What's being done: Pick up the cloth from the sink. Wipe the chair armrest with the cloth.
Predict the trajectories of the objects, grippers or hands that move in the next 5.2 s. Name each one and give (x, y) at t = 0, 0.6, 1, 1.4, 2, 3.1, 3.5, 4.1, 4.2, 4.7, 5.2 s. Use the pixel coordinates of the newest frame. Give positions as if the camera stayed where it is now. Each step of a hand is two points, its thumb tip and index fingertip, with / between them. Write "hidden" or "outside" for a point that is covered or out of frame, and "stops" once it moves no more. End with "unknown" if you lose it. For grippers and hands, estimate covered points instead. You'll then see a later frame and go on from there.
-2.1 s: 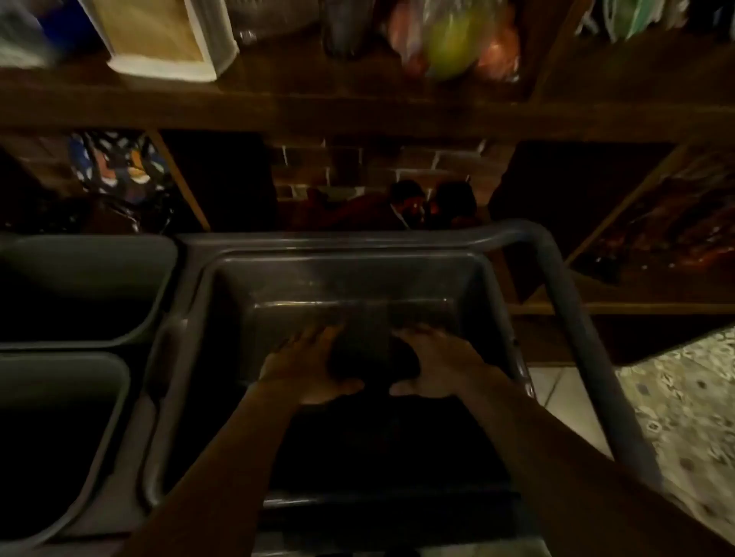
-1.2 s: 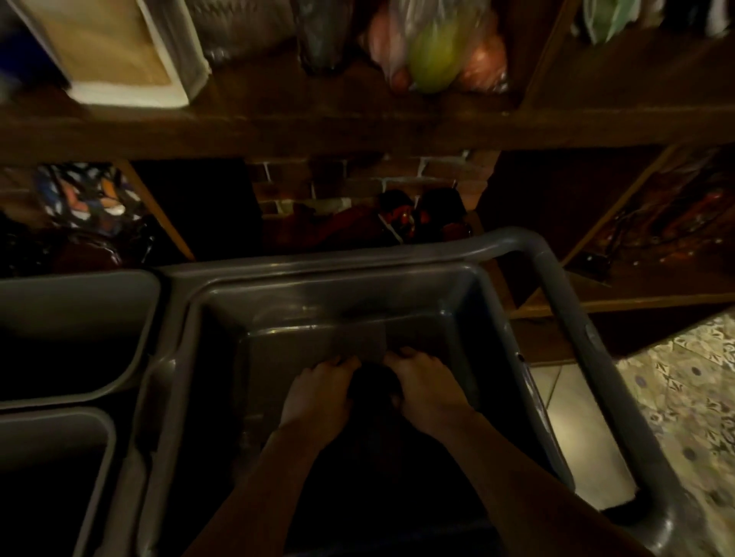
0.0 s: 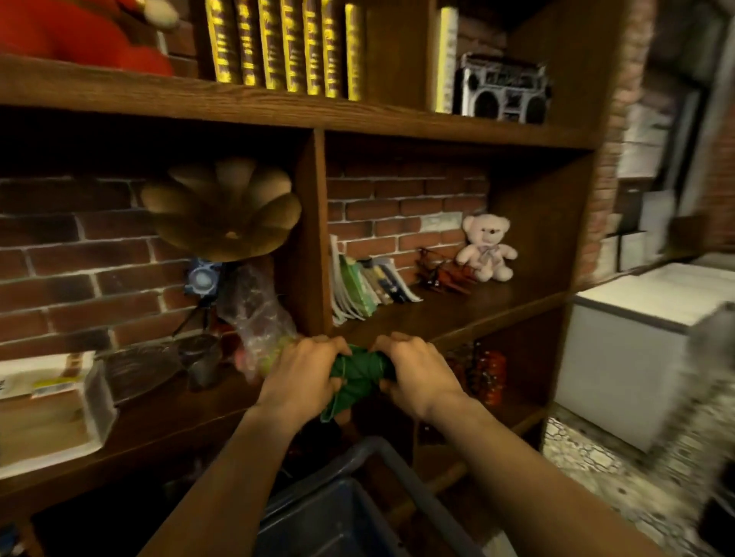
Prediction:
green cloth: (359, 377) outside outside outside outside outside outside outside outside outside outside
left hand: (342, 378)/(351, 349) outside outside outside outside outside outside outside outside outside outside
right hand: (379, 385)/(371, 357) outside outside outside outside outside outside outside outside outside outside

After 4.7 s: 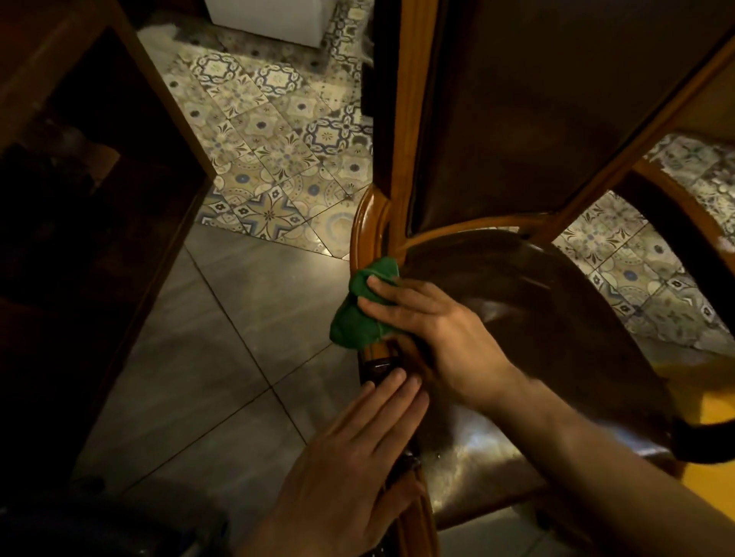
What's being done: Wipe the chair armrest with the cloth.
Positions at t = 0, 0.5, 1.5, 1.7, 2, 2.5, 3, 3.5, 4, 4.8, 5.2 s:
green cloth: (367, 308) (354, 219) (372, 344) (441, 356) (491, 405) outside outside outside outside outside outside
left hand: (425, 471)/(423, 393) (414, 464)/(422, 392) (399, 442)/(396, 405) (454, 392)/(449, 294) (465, 405)/(499, 349) outside outside outside (667, 242)/(727, 185) (647, 242)/(734, 179) (657, 239)/outside
right hand: (393, 330)/(365, 295) (373, 242)/(344, 201) (399, 373)/(354, 338) (454, 354)/(429, 312) (503, 434)/(490, 349) outside outside outside (721, 249)/outside outside outside

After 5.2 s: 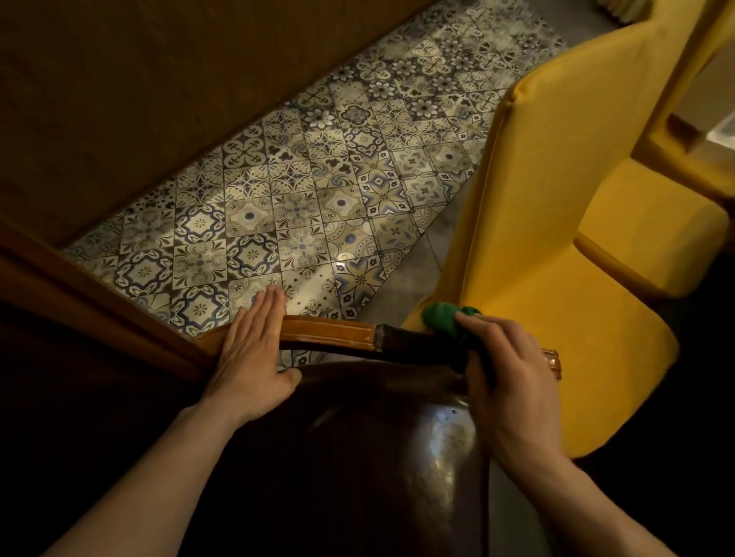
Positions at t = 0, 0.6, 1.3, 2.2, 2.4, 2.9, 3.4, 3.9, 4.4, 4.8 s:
green cloth: (457, 327) (505, 351) (500, 357) (394, 324) (364, 335) (303, 332) (352, 333) (400, 357) (436, 424) (594, 404)
left hand: (299, 367)/(274, 283) (441, 401)/(443, 310) (449, 398)/(444, 310) (294, 378)/(247, 295) (290, 378)/(248, 294) (279, 374)/(246, 297) (283, 379)/(248, 294) (287, 374)/(247, 292) (399, 447)/(405, 321) (457, 365)/(557, 303)
right hand: (472, 356)/(464, 316) (493, 390)/(474, 340) (462, 391)/(466, 341) (406, 368)/(387, 303) (340, 367)/(339, 310) (284, 357)/(274, 306) (351, 365)/(323, 319) (414, 393)/(389, 326) (432, 473)/(439, 395) (612, 499)/(622, 348)

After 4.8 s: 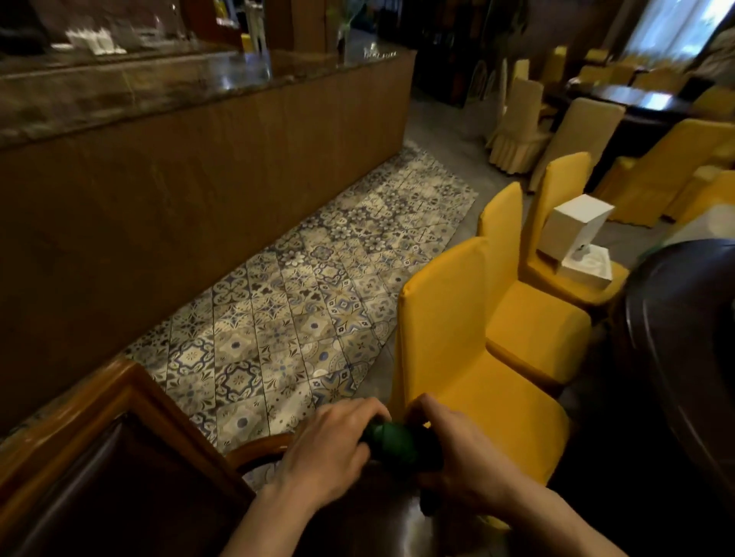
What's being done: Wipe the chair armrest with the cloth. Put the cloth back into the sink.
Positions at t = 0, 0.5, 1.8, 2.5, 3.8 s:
green cloth: (403, 448) (458, 322) hidden hidden hidden
left hand: (364, 441)/(390, 415) (398, 314)/(425, 295) unknown
right hand: (407, 478)/(409, 427) (487, 333)/(482, 293) unknown

